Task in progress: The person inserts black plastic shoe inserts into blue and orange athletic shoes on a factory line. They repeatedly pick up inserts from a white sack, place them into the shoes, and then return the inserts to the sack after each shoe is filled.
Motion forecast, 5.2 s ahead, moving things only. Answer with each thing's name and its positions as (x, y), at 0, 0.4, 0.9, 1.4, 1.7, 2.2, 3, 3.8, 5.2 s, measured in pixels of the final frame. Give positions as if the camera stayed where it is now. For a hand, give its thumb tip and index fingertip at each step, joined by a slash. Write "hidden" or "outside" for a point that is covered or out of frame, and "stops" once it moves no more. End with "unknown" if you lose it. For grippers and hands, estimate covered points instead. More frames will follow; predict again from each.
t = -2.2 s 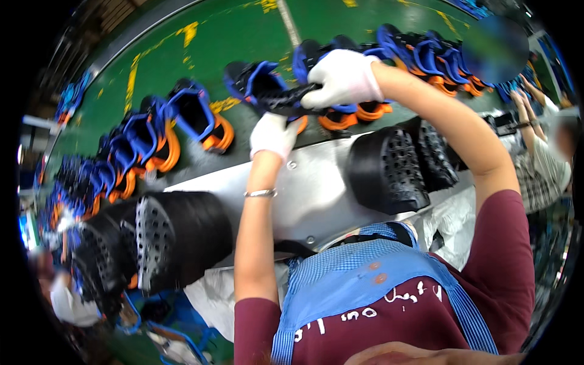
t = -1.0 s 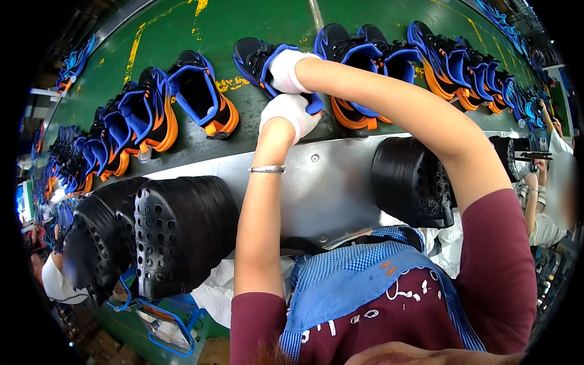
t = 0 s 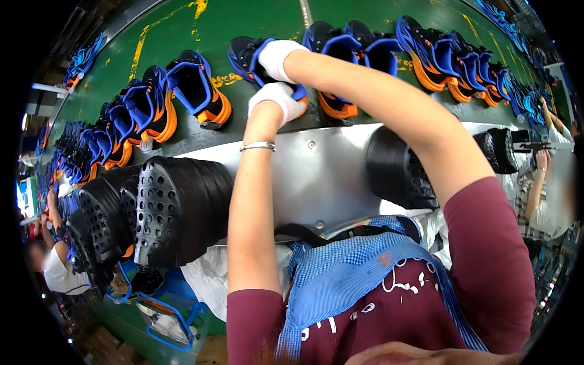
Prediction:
blue and orange athletic shoe: (263, 69) (248, 76) stops
blue and orange athletic shoe: (332, 64) (332, 64) (336, 63) (333, 74) (329, 62) (329, 62) (323, 64) (300, 56) (299, 74)
black perforated plastic shoe insert: (422, 181) (422, 181) (427, 163) (448, 168) (433, 147) (373, 129) (351, 80) hidden hidden
left hand: (305, 100)/(290, 100) (261, 94)/(252, 86) (362, 78)/(350, 71) (357, 99)/(346, 86) (391, 103)/(378, 81) (362, 106)/(365, 94) (359, 106)/(351, 96) (344, 110)/(324, 101) (308, 106)/(298, 84)
right hand: (267, 70)/(267, 64) (428, 162)/(430, 131) (442, 210)/(455, 180) (467, 218)/(483, 187) (459, 206)/(478, 170) (408, 178)/(413, 130) (375, 76)/(384, 66) (299, 74)/(292, 64) (502, 174)/(501, 161)

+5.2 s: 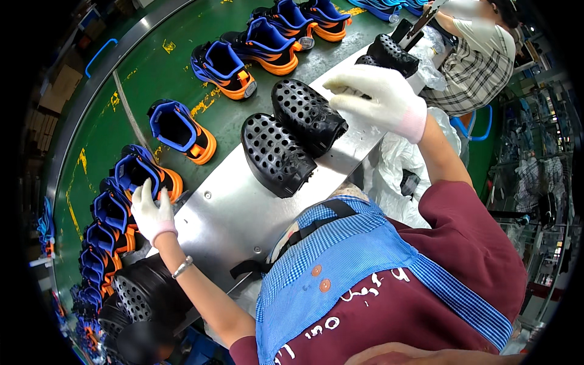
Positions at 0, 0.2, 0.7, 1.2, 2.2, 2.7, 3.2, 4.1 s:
blue and orange athletic shoe: (182, 130) (182, 130) (182, 130) (182, 130) (173, 129) (170, 131) (170, 132) (167, 146)
black perforated plastic shoe insert: (308, 111) (306, 111) (306, 96) (191, 168) (179, 124) hidden hidden hidden
black perforated plastic shoe insert: (276, 151) (276, 151) (276, 151) (276, 151) (276, 151) (276, 151) (276, 151) (315, 124)
left hand: (165, 192)/(151, 182) (178, 179)/(168, 168) (207, 164)/(200, 145) (186, 180)/(184, 156) (211, 135)/(205, 134) (219, 137)/(212, 144) (217, 138)/(211, 143) (193, 162)/(176, 147)
right hand: (333, 106)/(330, 90) (331, 139)/(326, 105) (338, 139)/(333, 95) (239, 176)/(238, 146) (180, 120)/(193, 104) (177, 133)/(171, 128) (179, 130)/(179, 127) (355, 143)/(338, 110)

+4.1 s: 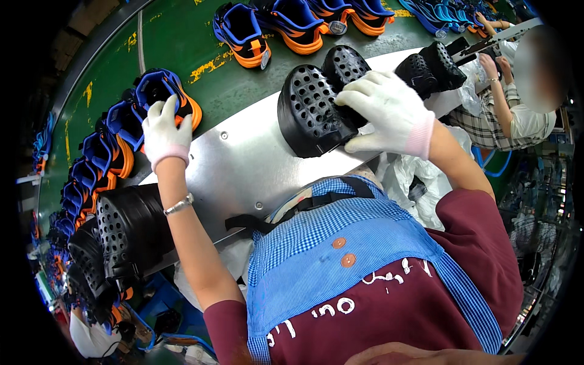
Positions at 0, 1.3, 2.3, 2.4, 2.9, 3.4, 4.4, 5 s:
blue and orange athletic shoe: (167, 96) (156, 103) stops
blue and orange athletic shoe: (242, 35) (242, 35) (235, 53) (237, 55) (226, 56) (226, 59) (218, 71) (186, 86)
black perforated plastic shoe insert: (318, 108) (256, 78) (257, 50) (253, 51) hidden hidden hidden hidden
black perforated plastic shoe insert: (349, 68) (349, 68) (349, 68) (349, 68) (349, 68) (349, 68) (349, 68) (388, 64)
left hand: (188, 116)/(176, 98) (225, 59)/(219, 45) (215, 31)/(211, 38) (217, 34)/(211, 39) (267, 78)/(254, 73) (268, 85)/(259, 87) (241, 90)/(228, 92) (290, 56)/(280, 36)
right hand: (354, 139)/(345, 99) (298, 110)/(293, 68) (280, 40)/(286, 31) (268, 41)/(280, 32) (229, 61)/(240, 58) (221, 61)/(227, 61) (361, 61)/(359, 51) (400, 99)/(403, 71)

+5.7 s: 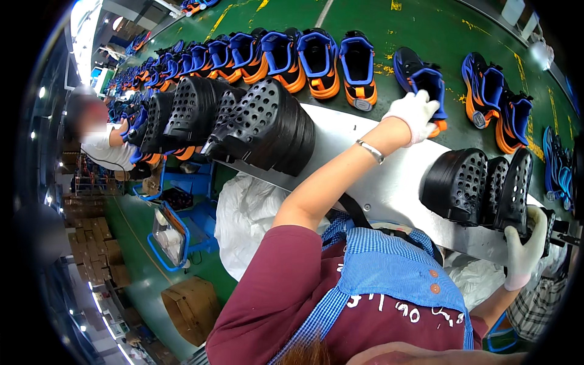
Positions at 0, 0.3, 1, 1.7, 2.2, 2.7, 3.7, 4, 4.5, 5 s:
blue and orange athletic shoe: (422, 87) (419, 82) (419, 82) (419, 82) (419, 82) (419, 82) (414, 85) (410, 83) stops
black perforated plastic shoe insert: (514, 192) (459, 165) (429, 130) (453, 147) (436, 132) (447, 159) (435, 108) (414, 86) hidden hidden
black perforated plastic shoe insert: (518, 189) (463, 165) (434, 131) (504, 170) (506, 195) (514, 193) stops
left hand: (438, 126)/(435, 109) (462, 144)/(468, 133) (426, 116)/(434, 101) (451, 128)/(453, 112) (424, 98)/(446, 105) (454, 128)/(455, 109) (413, 119)/(413, 110) (419, 123)/(418, 115) (423, 129)/(413, 126) (422, 128)/(412, 124)
right hand: (511, 233)/(528, 209) (465, 215)/(486, 173) (444, 173)/(460, 142) (493, 207)/(516, 185) (495, 221)/(513, 209) (435, 196)/(454, 161) (451, 117)/(464, 121) (424, 89)/(429, 89) (403, 89)/(403, 85) (399, 85)/(400, 82)

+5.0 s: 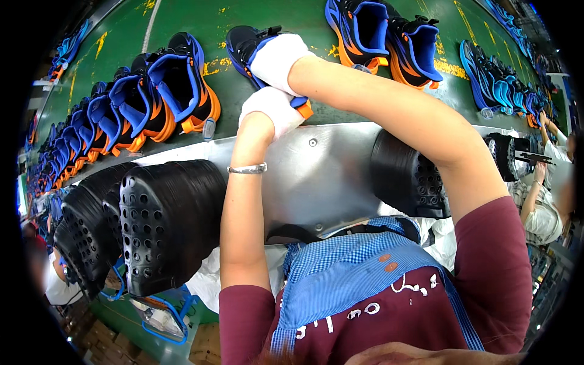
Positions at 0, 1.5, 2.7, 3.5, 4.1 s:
blue and orange athletic shoe: (262, 66) (242, 61) stops
blue and orange athletic shoe: (359, 32) (372, 31) (419, 92) (419, 92) (329, 60)
black perforated plastic shoe insert: (429, 187) (456, 179) (458, 209) (458, 157) (359, 65)
left hand: (308, 108)/(295, 105) (367, 72)/(364, 40) (380, 120)/(411, 110) (366, 100)/(366, 87) (350, 101)/(339, 89)
right hand: (258, 68)/(260, 62) (440, 219)/(455, 190) (421, 230)/(442, 195) (445, 167)/(451, 132) (356, 60)/(363, 56)

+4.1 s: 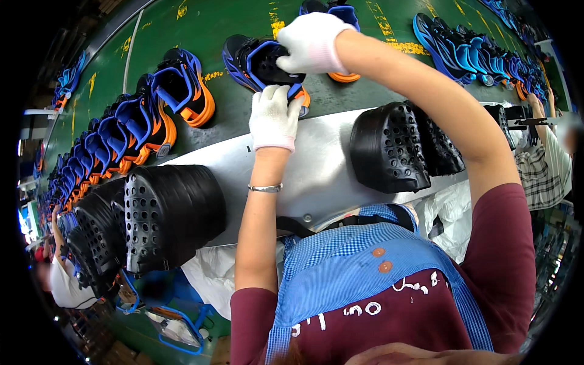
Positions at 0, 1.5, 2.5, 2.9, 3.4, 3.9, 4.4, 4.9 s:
blue and orange athletic shoe: (260, 68) (273, 73) (236, 76) stops
black perforated plastic shoe insert: (440, 144) (440, 144) (440, 144) (440, 144) (440, 144) (473, 138) (474, 141) (506, 154)
left hand: (301, 100)/(290, 91) (297, 94)/(284, 100) (234, 96)/(211, 69) (245, 128)/(212, 111) (299, 156)/(286, 126) (295, 161)/(288, 142) (309, 160)/(308, 143) (339, 147)/(328, 116)
right hand: (290, 62)/(301, 57) (478, 105)/(473, 92) (402, 211)/(399, 211) (408, 205)/(405, 208) (466, 182)/(481, 165) (456, 166)/(470, 146) (450, 162)/(468, 145) (479, 171)/(501, 155)

